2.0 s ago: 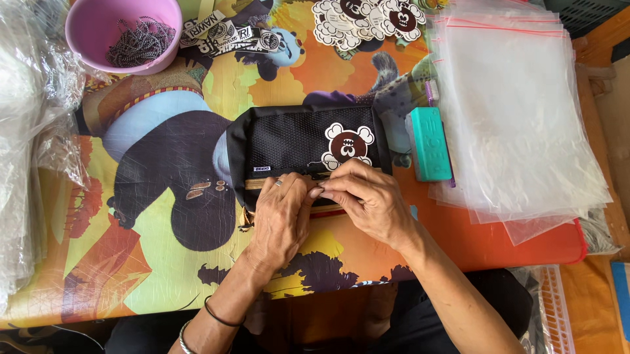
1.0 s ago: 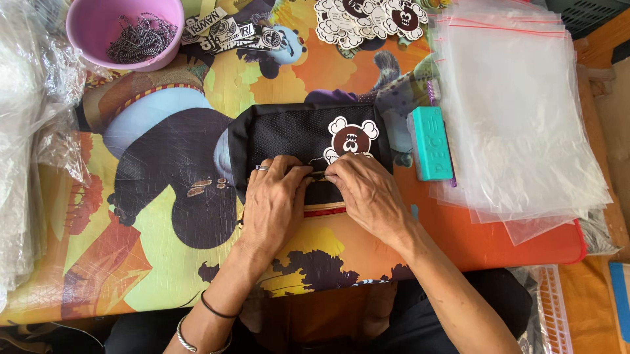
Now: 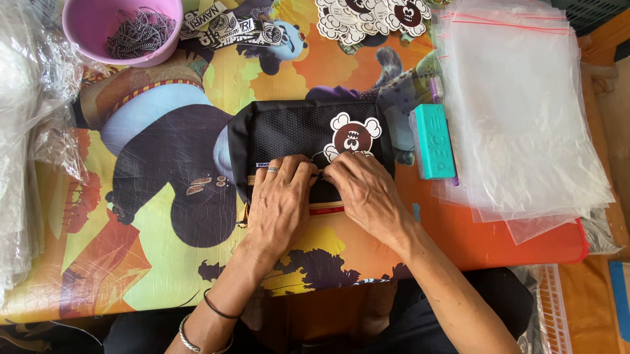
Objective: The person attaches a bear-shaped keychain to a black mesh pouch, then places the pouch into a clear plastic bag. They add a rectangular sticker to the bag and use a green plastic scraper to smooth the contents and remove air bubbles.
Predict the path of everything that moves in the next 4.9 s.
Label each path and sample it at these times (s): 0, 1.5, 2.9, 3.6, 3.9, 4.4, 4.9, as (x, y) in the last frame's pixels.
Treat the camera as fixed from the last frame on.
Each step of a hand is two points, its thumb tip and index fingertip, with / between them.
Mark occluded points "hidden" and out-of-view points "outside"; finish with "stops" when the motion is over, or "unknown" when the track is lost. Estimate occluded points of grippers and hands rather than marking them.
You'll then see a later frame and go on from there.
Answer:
left hand: (311, 176)/(314, 175) (312, 173)/(310, 175) (315, 174)/(312, 175) (315, 172)/(310, 176) (316, 173)/(312, 175) (318, 175)/(307, 181) (324, 189)/(315, 185)
right hand: (331, 175)/(331, 179) (332, 178)/(326, 181) (333, 175)/(322, 174) (331, 179)/(320, 180) (331, 178)/(319, 180) (334, 174)/(320, 171) (332, 174)/(320, 168)

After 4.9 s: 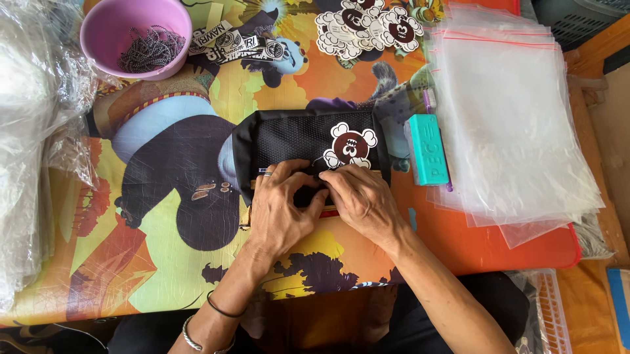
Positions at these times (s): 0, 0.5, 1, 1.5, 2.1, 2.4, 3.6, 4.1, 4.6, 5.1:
bear-shaped keychain tag: (350, 148) (350, 148) (350, 148) (349, 147) (338, 166) (338, 173) (339, 173) (334, 178) (334, 178) (338, 171)
left hand: (324, 195)/(315, 191) (322, 185)/(313, 186) (322, 193)/(320, 194) (322, 159)/(319, 147) (308, 199)/(310, 199) (311, 216)/(320, 211) (311, 206)/(315, 213) (300, 216)/(304, 213) (311, 223)/(308, 213) (318, 222)/(297, 196)
right hand: (332, 180)/(320, 175) (334, 181)/(320, 173) (329, 186)/(320, 185) (325, 192)/(321, 195) (326, 212)/(324, 219) (323, 217)/(316, 218) (323, 206)/(325, 210) (345, 177)/(347, 180) (351, 166)/(356, 151) (349, 172)/(354, 141)

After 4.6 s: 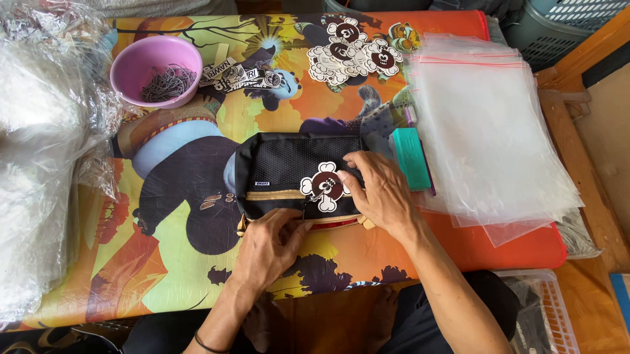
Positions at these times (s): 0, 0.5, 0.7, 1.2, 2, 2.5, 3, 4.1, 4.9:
bear-shaped keychain tag: (327, 186) (329, 182) (332, 180) (329, 184) (319, 198) stops
purple toothbrush: (423, 152) (423, 152) (423, 152) (423, 152) (423, 152) (423, 152) (419, 145) (287, 232) (351, 252)
teal plastic block: (411, 159) (411, 159) (411, 159) (411, 159) (411, 159) (411, 159) (402, 152) (387, 155) (387, 155)
left hand: (305, 225)/(303, 217) (312, 224)/(293, 201) (302, 224)/(293, 206) (294, 228)/(293, 211) (290, 214)/(282, 199) (283, 217)/(269, 190) (284, 218)/(269, 191) (256, 223)/(248, 196) (257, 225)/(246, 194)
right hand: (340, 173)/(344, 160) (339, 180)/(342, 152) (342, 173)/(345, 149) (329, 205)/(337, 155) (389, 159)/(402, 138) (432, 144)/(440, 133) (397, 165)/(414, 151) (329, 246)/(304, 227) (389, 273)/(372, 253)

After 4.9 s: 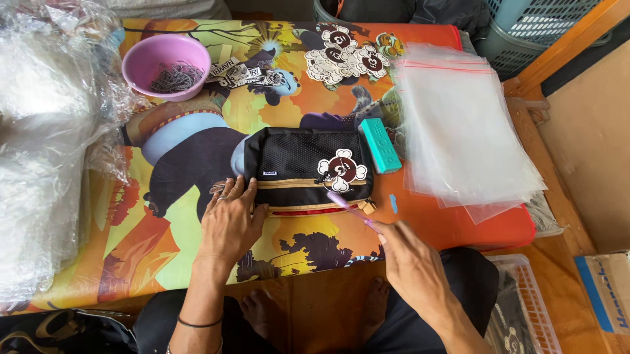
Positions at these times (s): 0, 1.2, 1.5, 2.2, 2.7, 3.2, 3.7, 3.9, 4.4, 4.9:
bear-shaped keychain tag: (342, 170) (342, 170) (342, 170) (342, 170) (342, 170) (342, 170) (317, 188) (305, 199) (304, 183) (304, 183)
purple toothbrush: (359, 214) (277, 149) (286, 122) (373, 120) (399, 138) (401, 158) stops
left hand: (264, 206)/(253, 179) (267, 207)/(244, 187) (266, 206)/(245, 169) (281, 205)/(254, 178) (280, 206)/(254, 178) (274, 205)/(252, 180) (262, 130)/(262, 108) (281, 138)/(262, 106) (286, 152)/(273, 128) (302, 178)/(290, 153)
right hand: (388, 242)/(373, 224) (304, 150)/(295, 152) (311, 130)/(303, 129) (396, 133)/(387, 129) (408, 148)/(408, 143) (368, 175)/(369, 163) (313, 230)/(311, 223) (330, 222)/(331, 213) (333, 200)/(337, 186) (404, 173)/(418, 153)

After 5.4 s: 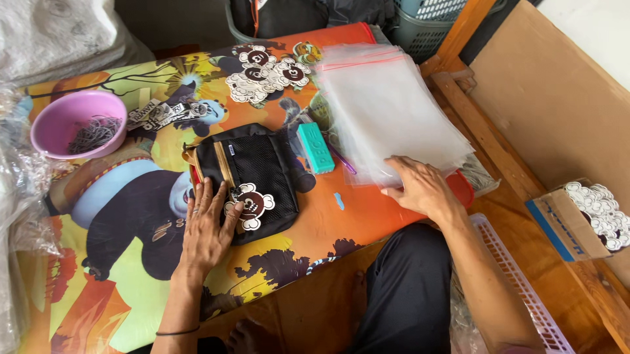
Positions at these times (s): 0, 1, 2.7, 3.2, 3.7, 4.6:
clear plastic zip bag: (389, 116) (393, 120) (429, 170) (382, 232) (252, 76) (242, 204)
left hand: (243, 204)/(226, 183) (254, 209)/(242, 184) (288, 190)/(281, 178) (324, 296)/(330, 275) (31, 29)/(63, 35) (252, 292)/(244, 291)
right hand: (387, 190)/(383, 163) (415, 155)/(413, 154) unknown

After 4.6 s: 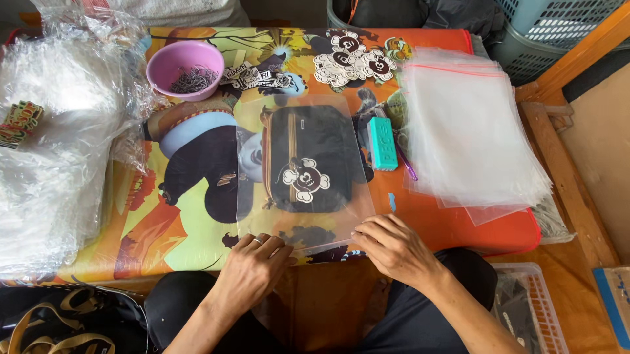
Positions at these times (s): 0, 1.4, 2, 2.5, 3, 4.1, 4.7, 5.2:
black mesh zipper pouch: (308, 159) (311, 159) (326, 169) (329, 179) (392, 214) (456, 262) (339, 311) (346, 265)
bear-shaped keychain tag: (306, 180) (306, 180) (324, 189) (333, 189) (396, 228) (471, 291) (386, 353) (365, 286)
clear plastic zip bag: (303, 175) (299, 183) (312, 180) (311, 175) (318, 184) (313, 188) (319, 183) (317, 172)
left hand: (292, 257)/(285, 254) (265, 250)/(281, 237) (271, 246)/(286, 231) (264, 238)/(279, 219) (249, 219)/(262, 198) (264, 221)/(282, 196) (275, 230)/(303, 200) (257, 235)/(294, 217)
right hand: (360, 237)/(357, 237) (333, 179)/(350, 170) (347, 192)/(349, 169) (354, 191)/(356, 165) (419, 228)/(416, 193) (493, 289)/(490, 244) (401, 337)/(376, 283) (380, 278)/(375, 247)

